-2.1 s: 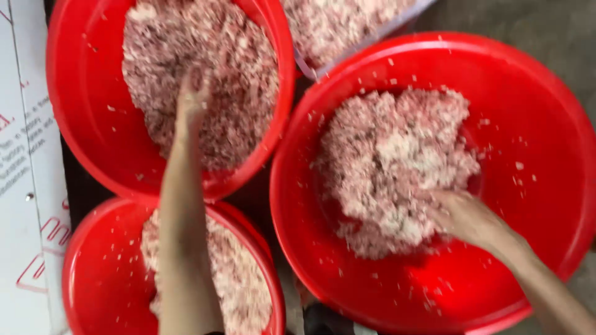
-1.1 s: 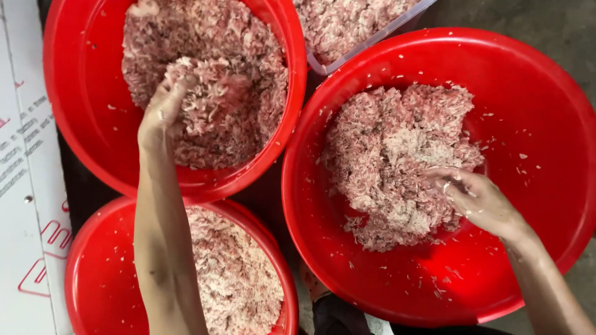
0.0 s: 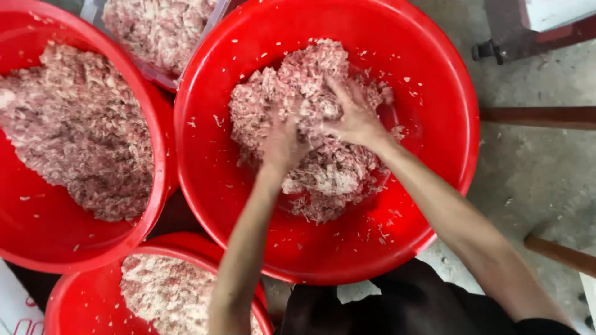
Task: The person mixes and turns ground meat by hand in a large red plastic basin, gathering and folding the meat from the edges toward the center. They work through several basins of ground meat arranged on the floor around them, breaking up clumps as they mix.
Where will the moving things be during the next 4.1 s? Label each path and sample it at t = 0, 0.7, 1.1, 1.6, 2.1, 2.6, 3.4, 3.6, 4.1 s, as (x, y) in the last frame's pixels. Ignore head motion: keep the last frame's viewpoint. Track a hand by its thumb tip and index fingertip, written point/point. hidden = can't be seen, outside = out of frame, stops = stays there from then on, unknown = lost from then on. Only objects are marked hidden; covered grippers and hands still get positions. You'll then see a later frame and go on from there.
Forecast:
mound of pink ground meat: (312, 128) (304, 117) (302, 118) (305, 111) (303, 114) (305, 129) (300, 121) (299, 116) (312, 130)
left hand: (317, 134)/(296, 88) (300, 183)/(269, 155) (323, 160)/(321, 149) (322, 173)/(309, 150) (317, 143)/(309, 143) (233, 133)/(253, 131) (277, 155)/(272, 137) (291, 176)/(292, 152) (312, 147)/(312, 143)
right hand: (322, 122)/(323, 72) (355, 155)/(362, 125) (329, 153)/(331, 143) (343, 167)/(363, 132) (333, 142)/(333, 134) (347, 91)/(362, 74) (340, 165)/(318, 141) (358, 144)/(360, 126) (338, 140)/(344, 142)

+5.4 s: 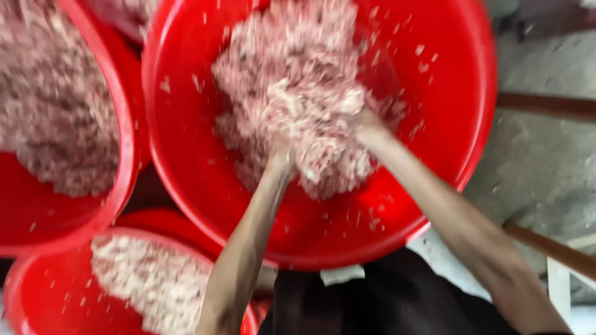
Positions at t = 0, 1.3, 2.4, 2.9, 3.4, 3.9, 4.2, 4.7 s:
mound of pink ground meat: (300, 98) (309, 117) (326, 175) (316, 172) (311, 141) (315, 124) (307, 117) (305, 119)
left hand: (302, 125)/(306, 124) (259, 53)/(269, 45) (310, 176)/(319, 165) (319, 215)/(299, 213) (283, 181)/(307, 171) (303, 155)/(297, 156) (294, 192)/(306, 184) (336, 167)/(323, 168)
right hand: (333, 114)/(334, 108) (304, 41)/(314, 37) (341, 161)/(355, 137) (355, 206)/(348, 169) (341, 158)/(351, 148) (330, 137)/(340, 142) (353, 188)/(341, 171) (333, 165)/(358, 143)

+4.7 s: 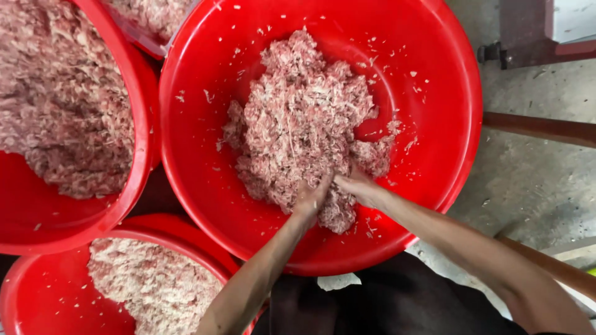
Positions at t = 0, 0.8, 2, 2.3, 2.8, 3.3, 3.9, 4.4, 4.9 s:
mound of pink ground meat: (305, 128) (311, 112) (320, 137) (325, 142) (315, 146) (315, 145) (310, 118) (310, 122) (307, 128)
left hand: (332, 174)/(320, 175) (278, 141)/(286, 129) (290, 184)/(305, 152) (268, 103)/(272, 92) (306, 151)/(317, 132) (278, 158)/(272, 151) (297, 153)/(284, 138) (298, 194)/(310, 175) (315, 161)/(309, 150)
right hand: (329, 172)/(354, 152) (350, 105)/(352, 89) (368, 201)/(361, 156) (360, 93)/(366, 69) (337, 151)/(331, 145) (357, 137)/(374, 115) (331, 140)/(338, 115) (373, 185)/(361, 148) (328, 159)/(338, 156)

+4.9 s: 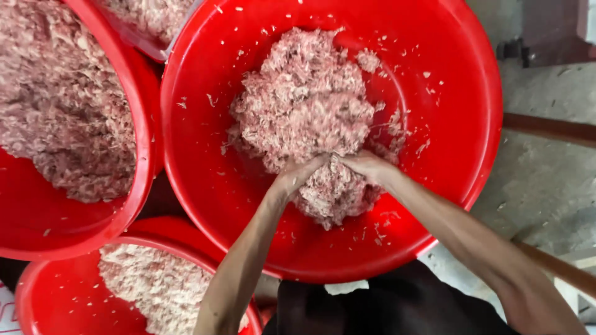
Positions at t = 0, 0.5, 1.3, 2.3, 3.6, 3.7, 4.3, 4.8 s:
mound of pink ground meat: (310, 119) (309, 103) (315, 97) (331, 96) (323, 130) (321, 125) (323, 116) (322, 99)
left hand: (319, 152)/(312, 141) (301, 157)/(315, 147) (316, 144)/(316, 142) (311, 77)/(294, 59) (294, 135)/(291, 134) (295, 136)/(300, 132) (323, 176)/(293, 152) (322, 121)/(315, 134)
right hand: (331, 150)/(342, 147) (340, 175)/(329, 134) (335, 153)/(338, 140) (379, 14)/(383, 19) (331, 177)/(315, 150) (329, 199)/(307, 178) (362, 123)/(380, 98) (338, 115)/(341, 122)

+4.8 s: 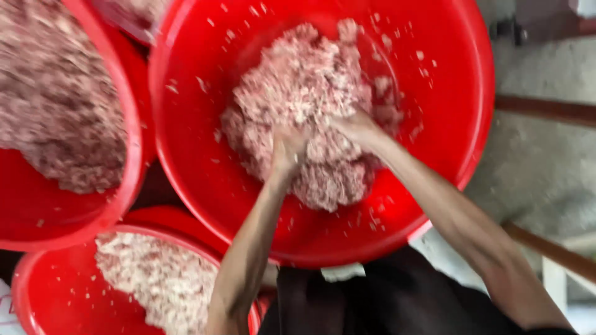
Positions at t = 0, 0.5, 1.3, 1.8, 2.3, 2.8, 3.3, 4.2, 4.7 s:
mound of pink ground meat: (309, 114) (309, 120) (306, 110) (304, 110) (312, 109) (311, 101) (314, 117) (316, 102) (313, 120)
left hand: (309, 135)/(302, 147) (295, 197)/(289, 179) (291, 119)/(288, 127) (236, 144)/(241, 118) (301, 129)/(321, 140) (288, 149)/(276, 139) (320, 156)/(319, 162) (259, 92)/(250, 70) (283, 110)/(304, 97)
right hand: (325, 129)/(328, 135) (346, 179)/(358, 150) (318, 104)/(330, 101) (346, 91)/(369, 60) (328, 129)/(336, 120) (348, 144)/(351, 117) (339, 166)/(339, 139) (359, 50)/(378, 34) (327, 108)/(339, 81)

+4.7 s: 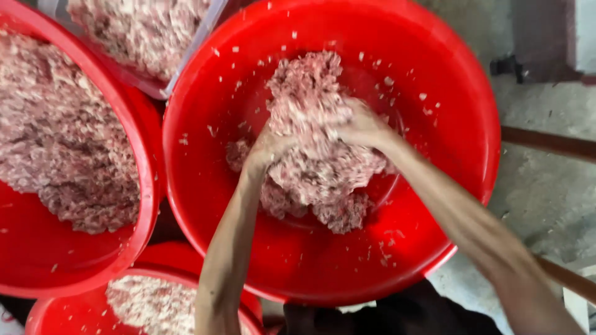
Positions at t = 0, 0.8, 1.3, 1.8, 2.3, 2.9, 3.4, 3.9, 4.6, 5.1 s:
mound of pink ground meat: (315, 140) (301, 132) (311, 134) (309, 126) (306, 121) (308, 122) (316, 162) (324, 191) (316, 179) (325, 162)
left hand: (283, 132)/(305, 117) (261, 154)/(255, 163) (295, 145)/(302, 127) (308, 220)/(313, 204) (316, 178)/(293, 175) (309, 174)/(314, 167) (268, 185)/(260, 166) (277, 114)/(271, 96) (305, 242)/(327, 213) (290, 153)/(306, 154)
right hand: (330, 127)/(341, 97) (340, 119)/(363, 94) (328, 146)/(338, 117) (370, 192)/(353, 158) (334, 157)/(361, 120) (342, 178)/(330, 152) (360, 148)/(374, 135) (298, 105)/(317, 85) (384, 220)/(382, 206) (344, 163)/(365, 149)

